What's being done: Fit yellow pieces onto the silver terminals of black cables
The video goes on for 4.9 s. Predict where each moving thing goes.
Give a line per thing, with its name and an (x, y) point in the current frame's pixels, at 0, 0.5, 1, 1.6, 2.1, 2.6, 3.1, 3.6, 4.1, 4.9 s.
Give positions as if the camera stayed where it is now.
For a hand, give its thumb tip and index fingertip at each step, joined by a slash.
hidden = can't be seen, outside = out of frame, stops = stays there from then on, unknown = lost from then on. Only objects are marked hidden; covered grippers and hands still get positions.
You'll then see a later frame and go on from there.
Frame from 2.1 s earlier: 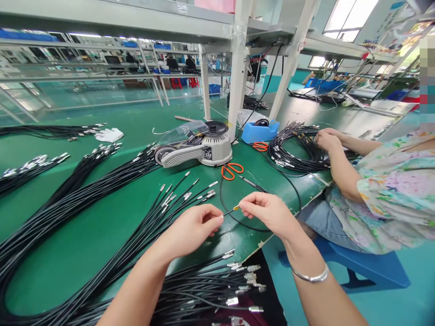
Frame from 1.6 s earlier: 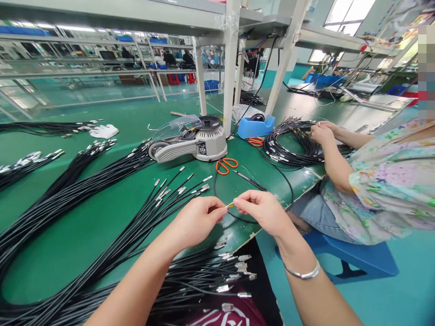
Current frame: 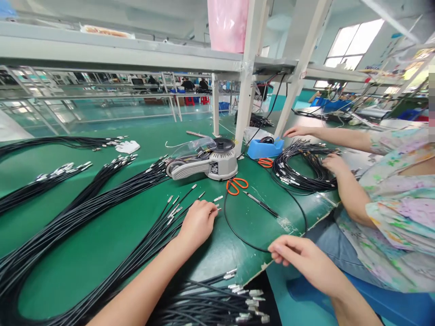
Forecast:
black cable with silver terminal: (217, 207) (211, 216) (210, 209) (210, 213) (209, 213) (207, 215) (209, 211) (211, 212) (213, 214) (213, 233)
small yellow tape piece: hidden (233, 142) (240, 163) (213, 220) (211, 220) (212, 222) (212, 218) (213, 215) (212, 216) (214, 231)
left hand: (217, 212)/(219, 215) (210, 217)/(214, 219) (205, 215)/(210, 211) (204, 223)/(208, 219) (201, 226)/(209, 221) (200, 226)/(210, 217) (204, 222)/(208, 213) (210, 220)/(210, 221) (213, 220)/(213, 224) (214, 237)/(213, 243)
right hand: (273, 244)/(270, 255) (239, 142)/(238, 144) (239, 163)/(238, 167) (219, 235)/(215, 222) (215, 237)/(213, 223) (215, 237)/(212, 223) (215, 232)/(213, 222) (217, 221)/(214, 222) (217, 218)/(214, 224) (216, 234)/(218, 230)

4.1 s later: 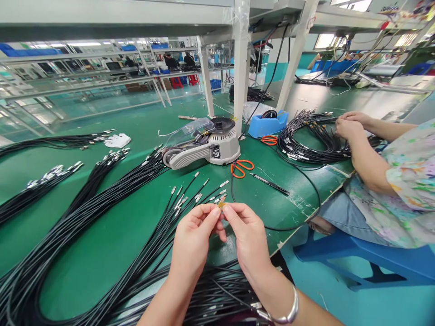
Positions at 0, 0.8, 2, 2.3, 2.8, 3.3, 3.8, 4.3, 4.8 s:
black cable with silver terminal: (221, 202) (225, 224) (239, 226) (245, 226) (248, 230) (251, 231) (268, 274) hidden hidden
small yellow tape piece: (221, 205) (226, 221) (245, 221) (249, 224) hidden hidden hidden hidden hidden
left hand: (223, 209)/(222, 213) (227, 228)/(227, 234) (242, 230)/(242, 230) (253, 229)/(253, 230) (252, 233)/(252, 241) (251, 233)/(254, 250) (223, 207)/(224, 207) (217, 209)/(223, 208) (212, 211)/(219, 213)
right hand: (226, 207)/(223, 212) (228, 224)/(230, 220) (248, 217)/(251, 224) (252, 221)/(254, 227) (254, 225)/(254, 230) (255, 228)/(257, 233) (277, 267)/(283, 278) (249, 153)/(248, 157) (233, 111)/(233, 114)

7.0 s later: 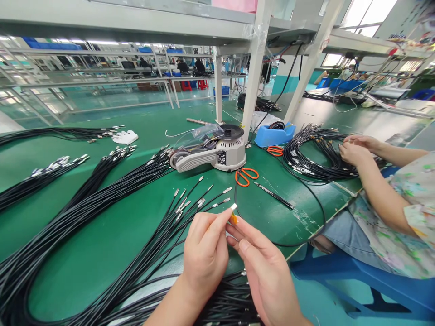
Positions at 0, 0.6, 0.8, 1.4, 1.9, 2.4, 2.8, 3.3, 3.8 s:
black cable with silver terminal: (232, 208) (229, 211) (230, 210) (232, 211) (249, 245) (239, 238) (246, 228) (255, 234) (248, 242)
small yellow tape piece: (234, 218) (231, 213) (230, 212) (231, 213) (250, 244) (241, 236) (247, 226) (257, 232) (255, 238)
left hand: (221, 225)/(233, 211) (225, 219)/(228, 224) (228, 218)/(229, 226) (228, 218)/(231, 227) (243, 237)/(241, 258) (240, 239)/(233, 261) (246, 232)/(246, 237) (250, 237)/(254, 237) (245, 247)/(246, 256)
right hand: (243, 240)/(235, 222) (237, 220)/(234, 219) (236, 218)/(234, 221) (236, 215)/(233, 224) (237, 222)/(235, 219) (241, 240)/(241, 238) (258, 225)/(253, 225) (259, 233)/(261, 237) (262, 235)/(263, 240)

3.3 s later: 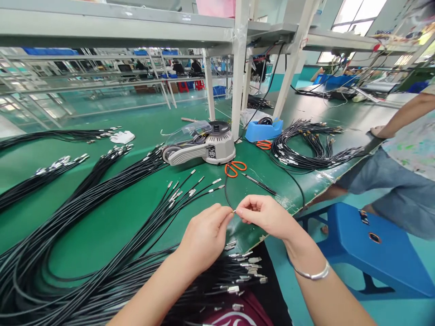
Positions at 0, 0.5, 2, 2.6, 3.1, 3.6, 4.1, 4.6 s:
black cable with silver terminal: (233, 213) (228, 220) (237, 223) hidden hidden hidden hidden hidden
black cable with silver terminal: hidden hidden hidden (219, 187) (211, 188) (208, 189) (208, 188) (212, 192)
small yellow tape piece: hidden hidden hidden hidden hidden (228, 123) (221, 196) (224, 185)
left hand: (227, 215)/(233, 216) (224, 224)/(226, 233) (236, 224)/(238, 237) (217, 190)/(219, 191) (205, 191)/(211, 190) (204, 198)/(208, 191) (204, 198)/(204, 191) (208, 201)/(208, 195)
right hand: (236, 211)/(238, 216) (240, 214)/(241, 219) (240, 221)/(242, 226) (267, 233)/(270, 246) (240, 144)/(240, 148) (228, 113)/(228, 115) (229, 201)/(223, 195) (219, 196)/(226, 187)

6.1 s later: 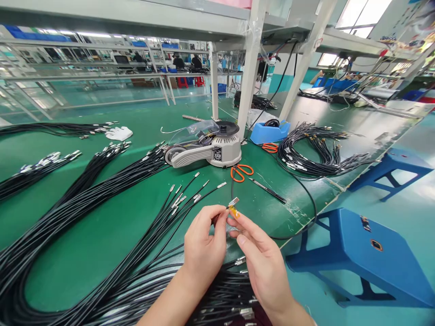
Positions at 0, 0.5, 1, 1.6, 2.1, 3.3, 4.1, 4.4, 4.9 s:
black cable with silver terminal: (232, 204) (233, 204) (233, 203) (233, 203) (231, 204) (230, 209) (235, 223) (236, 226) (253, 229)
small yellow tape piece: (235, 212) (235, 212) (235, 211) (235, 212) (232, 209) (230, 209) (236, 223) (238, 225) hidden
left hand: (224, 216)/(227, 213) (222, 220)/(233, 212) (222, 220)/(233, 210) (221, 220)/(233, 207) (224, 215)/(231, 202) (230, 212)/(228, 222) (234, 224)/(227, 244) (239, 229)/(235, 244) (256, 230)/(250, 245)
right hand: (240, 235)/(237, 216) (240, 234)/(235, 215) (240, 234)/(236, 216) (239, 233)/(236, 215) (238, 235)/(234, 216) (235, 214)/(233, 218) (237, 222)/(235, 218) (246, 221)/(238, 222) (256, 230)/(256, 233)

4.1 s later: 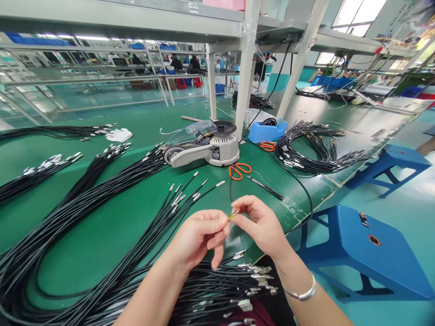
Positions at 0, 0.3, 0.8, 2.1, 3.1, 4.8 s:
black cable with silver terminal: (231, 217) (232, 221) (249, 224) (253, 228) (255, 234) hidden
small yellow tape piece: (232, 217) (234, 219) hidden (257, 226) hidden hidden
left hand: (230, 219)/(224, 238) (234, 223)/(232, 237) (252, 225)/(246, 239) (254, 231)/(251, 239) (253, 234)/(256, 243) unknown
right hand: (233, 217)/(231, 213) (241, 216)/(234, 217) (252, 225)/(252, 228) (260, 224)/(262, 228) (260, 232)/(263, 239) (242, 120)/(242, 125)

